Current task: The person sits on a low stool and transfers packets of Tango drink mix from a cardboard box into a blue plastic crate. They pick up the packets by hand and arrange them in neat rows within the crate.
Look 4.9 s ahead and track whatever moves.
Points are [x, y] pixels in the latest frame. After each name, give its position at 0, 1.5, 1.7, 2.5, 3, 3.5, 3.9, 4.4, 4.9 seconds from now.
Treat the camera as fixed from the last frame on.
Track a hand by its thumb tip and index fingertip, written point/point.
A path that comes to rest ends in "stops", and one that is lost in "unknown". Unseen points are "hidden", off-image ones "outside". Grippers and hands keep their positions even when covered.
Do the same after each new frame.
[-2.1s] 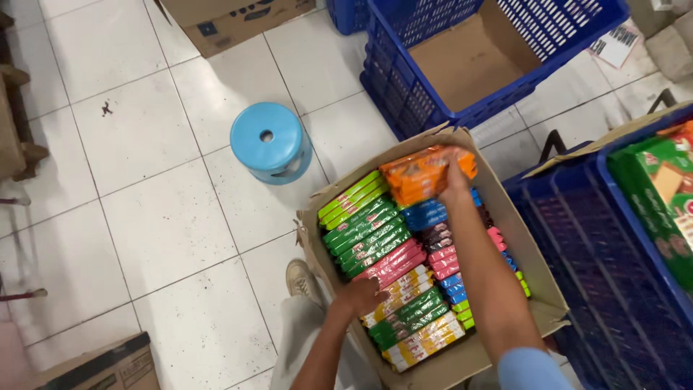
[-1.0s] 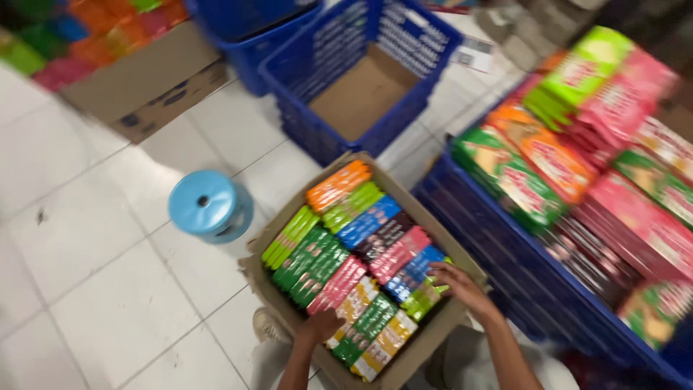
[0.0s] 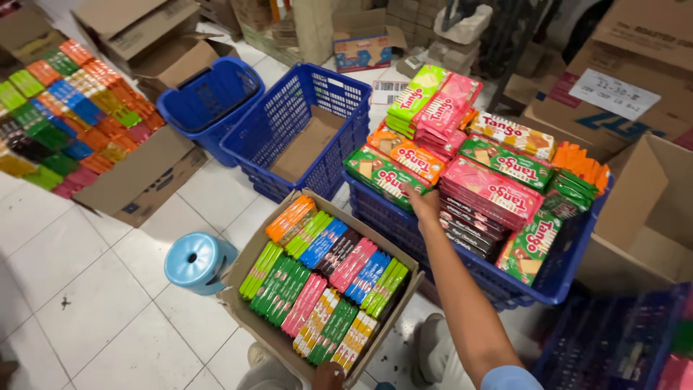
green Tango packet stack: [387, 179] [385, 237] [361, 268] [327, 254] [319, 244] [301, 227] stops
left hand: [346, 368]/[351, 368] [344, 347]/[340, 355] [333, 337]/[325, 339] [333, 333]/[327, 335] [334, 330]/[328, 334] [334, 329]/[330, 334] [336, 327]/[331, 331] [338, 340]/[334, 341] [366, 376]/[358, 356]
right hand: [404, 185]/[426, 193] [411, 252]/[421, 234] [376, 259]/[400, 241] [330, 232]/[361, 237] [311, 251]/[333, 249] [301, 233]/[330, 222] [310, 236]/[335, 222] [409, 249]/[407, 245] [514, 193]/[541, 198]

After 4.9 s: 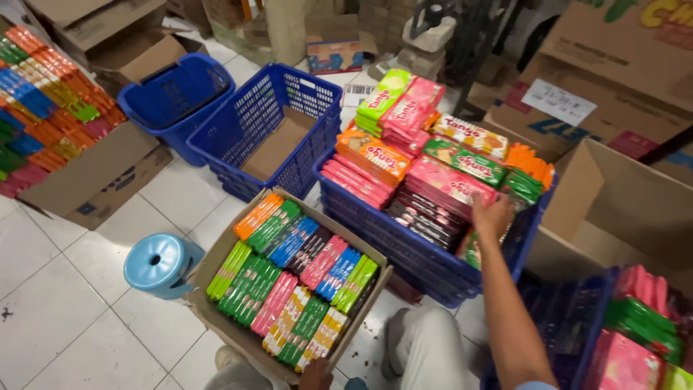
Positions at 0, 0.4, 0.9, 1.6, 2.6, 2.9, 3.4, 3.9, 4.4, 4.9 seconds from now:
pink Tango packet stack: [450, 184] [453, 186] [468, 196] [378, 270] [300, 241] [300, 235] stops
left hand: [340, 372]/[332, 353] [330, 377]/[327, 360] [330, 367]/[325, 351] [332, 370]/[326, 366] [315, 336]/[308, 332] [314, 338]/[307, 333] [311, 336]/[305, 336] [318, 349]/[318, 355] [366, 387]/[340, 342] unknown
right hand: [475, 189]/[499, 194] [460, 196]/[471, 198] [482, 198]/[524, 206] [404, 230]/[390, 239] [301, 229]/[325, 229] [299, 242]/[313, 236] [308, 252]/[321, 246] [426, 241]/[423, 247] [521, 204]/[556, 181] [517, 205]/[548, 183]

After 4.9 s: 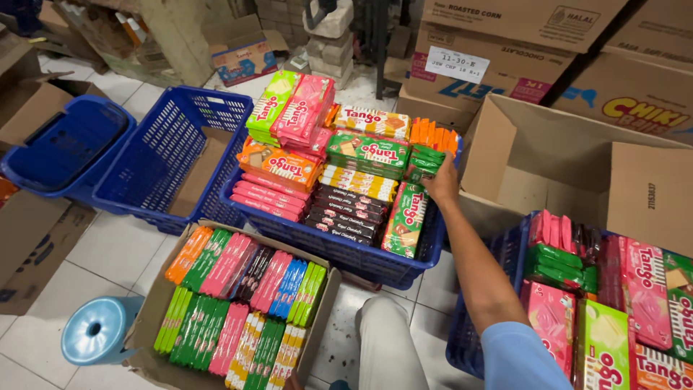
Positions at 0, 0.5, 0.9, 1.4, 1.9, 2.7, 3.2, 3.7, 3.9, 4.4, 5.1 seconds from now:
green Tango packet stack: [426, 164] [430, 159] [420, 186] [394, 205] [284, 300] [247, 271] stops
green Tango packet stack: [368, 153] [368, 153] [368, 153] [368, 153] [368, 153] [368, 153] [368, 153] [368, 153] [368, 153] [367, 156] [383, 167]
right hand: [421, 181]/[443, 154] [426, 175]/[454, 144] [417, 193]/[448, 167] [382, 226]/[406, 197] [288, 285]/[294, 295] [255, 277]/[278, 264] [257, 283]/[276, 262] [316, 259]/[314, 261] [370, 206]/[371, 210] [389, 158]/[416, 171] [378, 164]/[397, 132]

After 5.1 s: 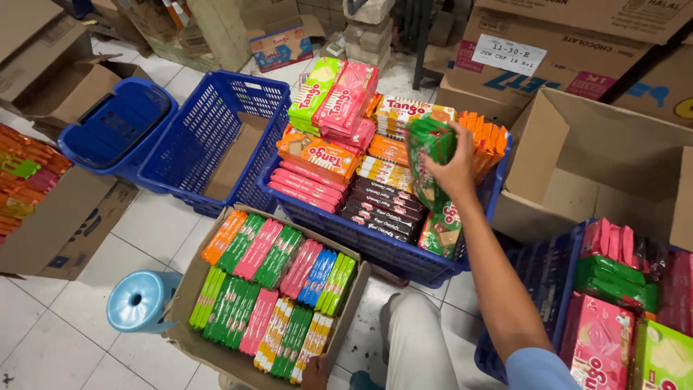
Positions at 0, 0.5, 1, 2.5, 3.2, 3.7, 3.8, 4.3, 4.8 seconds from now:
green Tango packet stack: [431, 163] [420, 165] [316, 282] [296, 268] stops
left hand: [326, 349]/[326, 357] [330, 353]/[331, 363] [309, 383]/[305, 380] [320, 356]/[313, 361] [341, 368]/[319, 358] [335, 370]/[317, 357] stops
right hand: [424, 159]/[449, 127] [413, 196]/[443, 163] [319, 291]/[341, 275] [330, 279]/[327, 276] [435, 193]/[436, 185] [429, 209]/[465, 175] [429, 205]/[457, 204] [443, 201]/[459, 188] [442, 203]/[471, 178]

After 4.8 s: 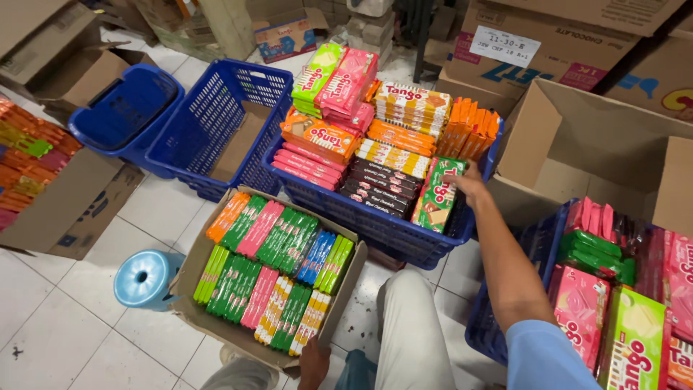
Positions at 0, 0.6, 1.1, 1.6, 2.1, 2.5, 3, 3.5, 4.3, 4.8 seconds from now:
green Tango packet stack: [440, 195] [445, 187] [376, 211] [320, 261] [317, 254] stops
dark brown Tango packet stack: [384, 180] [384, 180] [384, 180] [384, 180] [384, 180] [384, 180] [384, 180] [386, 180] [366, 171] [376, 164]
left hand: [334, 346]/[320, 330] [328, 349]/[320, 332] [319, 335]/[314, 327] [312, 336]/[311, 334] [318, 337]/[314, 338] [314, 334]/[311, 334] [315, 340]/[314, 337] [341, 349]/[323, 326] stops
right hand: [439, 181]/[467, 158] [443, 176]/[485, 144] [386, 207]/[410, 169] [318, 246]/[356, 239] [334, 246]/[343, 247] [330, 248]/[350, 241] [396, 220]/[394, 218] [403, 184]/[409, 188] [361, 186]/[392, 156] [379, 188]/[397, 161]

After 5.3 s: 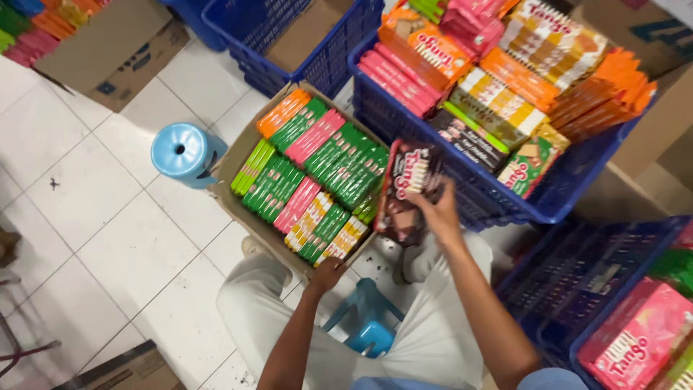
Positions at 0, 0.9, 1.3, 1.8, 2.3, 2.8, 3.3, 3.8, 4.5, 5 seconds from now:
dark brown Tango packet stack: [408, 192] [383, 193] stops
dark brown Tango packet stack: [466, 141] [466, 141] [466, 141] [466, 141] [466, 141] [462, 133] [461, 131] [508, 131] [296, 195] [245, 171]
left hand: [355, 265]/[350, 259] [340, 259]/[339, 260] [341, 261]/[338, 262] [346, 268]/[344, 272] [367, 271]/[359, 244] [367, 271]/[360, 248] [362, 275]/[362, 249] [352, 278]/[345, 264] [336, 265]/[334, 265] [352, 264]/[346, 266]
right hand: [406, 195]/[431, 184] [376, 186]/[404, 195] [378, 199]/[399, 189] [417, 200]/[414, 187] [465, 158]/[485, 133] [456, 160]/[472, 131] [456, 160]/[476, 125] [494, 159]/[541, 116] [293, 184]/[302, 196] [241, 170]/[269, 167]

